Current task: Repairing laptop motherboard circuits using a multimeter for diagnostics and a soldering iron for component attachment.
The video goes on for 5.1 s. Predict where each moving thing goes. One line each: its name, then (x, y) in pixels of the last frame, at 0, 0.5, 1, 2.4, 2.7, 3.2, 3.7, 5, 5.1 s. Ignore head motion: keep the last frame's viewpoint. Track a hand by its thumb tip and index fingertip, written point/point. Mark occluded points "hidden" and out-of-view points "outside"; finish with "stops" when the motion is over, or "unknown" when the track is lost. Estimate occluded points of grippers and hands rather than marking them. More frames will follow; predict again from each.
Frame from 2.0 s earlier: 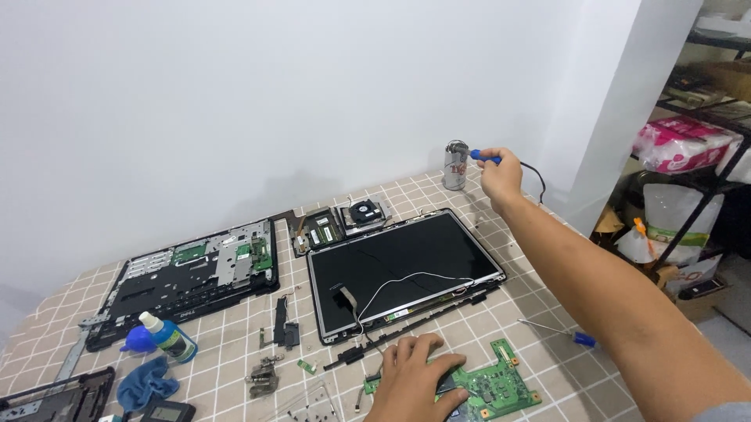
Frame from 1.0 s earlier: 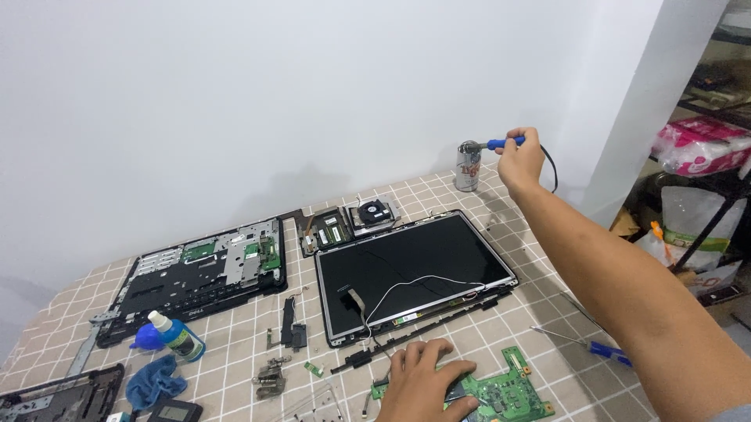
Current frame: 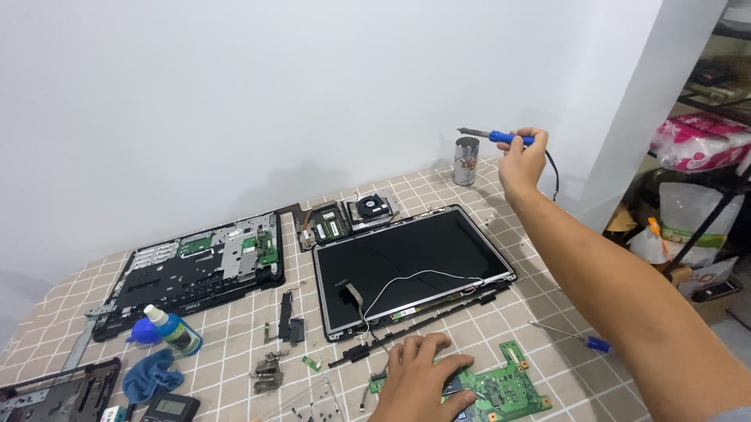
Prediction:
blue-handled soldering iron: (494, 136) (489, 154) (534, 182) (554, 191) (551, 193) (552, 193) (529, 203) (486, 251) (484, 251)
coiled wire soldering iron holder: (469, 142) (469, 142) (469, 142) (469, 142) (469, 142) (480, 145) (472, 140) (404, 277) (405, 277)
left hand: (476, 395)/(472, 363) (474, 394)/(472, 359) (480, 389)/(478, 357) (442, 181)/(426, 158) (446, 173)/(440, 147) (449, 175)/(440, 158) (429, 155)/(422, 156) (416, 313)/(370, 276) (418, 315)/(374, 275)
right hand: (523, 140)/(520, 134) (523, 154)/(527, 146) (576, 190)/(580, 190) (578, 203)/(594, 204) (578, 203)/(591, 205) (582, 203)/(591, 204) (569, 206)/(582, 204) (510, 232)/(513, 221) (510, 232)/(511, 221)

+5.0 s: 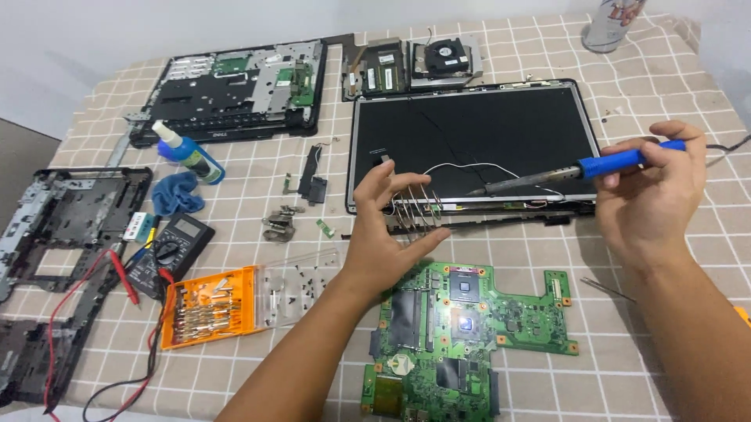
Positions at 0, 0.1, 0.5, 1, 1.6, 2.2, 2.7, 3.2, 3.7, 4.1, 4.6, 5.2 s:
blue-handled soldering iron: (584, 169) (583, 168) (573, 173) (541, 185) (522, 196) (512, 197) (503, 200) (501, 196) (508, 194) (503, 194) (531, 163) outside
coiled wire soldering iron holder: (417, 210) (418, 209) (428, 212) (428, 220) (438, 224) (434, 223) (433, 222) (434, 219) (444, 212) (447, 212) (461, 162) outside
left hand: (445, 231)/(394, 166) (447, 234)/(401, 166) (453, 239)/(403, 167) (462, 256)/(409, 157) (464, 261)/(418, 162) (464, 256)/(415, 162) (459, 255)/(421, 163) (440, 244)/(435, 171) (444, 235)/(437, 172) (444, 234)/(442, 176) (465, 234)/(428, 192) (457, 232)/(456, 204)
right hand: (644, 151)/(660, 133) (644, 150)/(657, 133) (630, 151)/(650, 134) (595, 163)/(613, 147) (570, 163)/(583, 156) (562, 172)/(571, 165) (548, 194)/(555, 173) (545, 181)/(556, 168) (556, 189)/(564, 173) (550, 182)/(560, 170) (583, 158)/(590, 151) outside

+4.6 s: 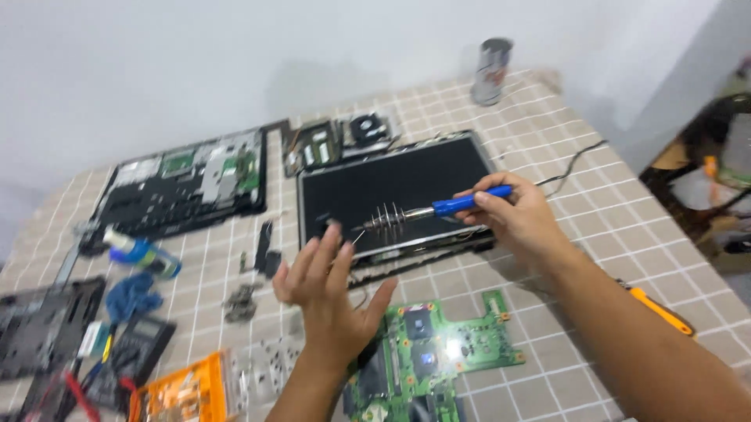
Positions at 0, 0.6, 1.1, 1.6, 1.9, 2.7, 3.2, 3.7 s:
blue-handled soldering iron: (438, 209) (581, 47) (550, 11) (509, 28) (505, 33) (504, 31) (503, 28) (501, 39)
coiled wire soldering iron holder: (387, 217) (567, 24) (528, 3) (491, 25) (490, 29) (488, 30) (487, 27) (485, 37)
left hand: (392, 280)/(352, 252) (389, 279)/(381, 256) (392, 278)/(386, 265) (387, 270)/(386, 264) (386, 266)/(386, 263) (387, 266)/(387, 264) (385, 268)/(386, 261) (376, 279)/(373, 264)
right hand: (476, 197)/(479, 191) (611, 87)/(626, 80) (588, 20)/(599, 19) (541, 36)/(552, 31) (539, 34)/(557, 26) (532, 35)/(554, 24) (532, 34)/(564, 23) (555, 82)/(592, 66)

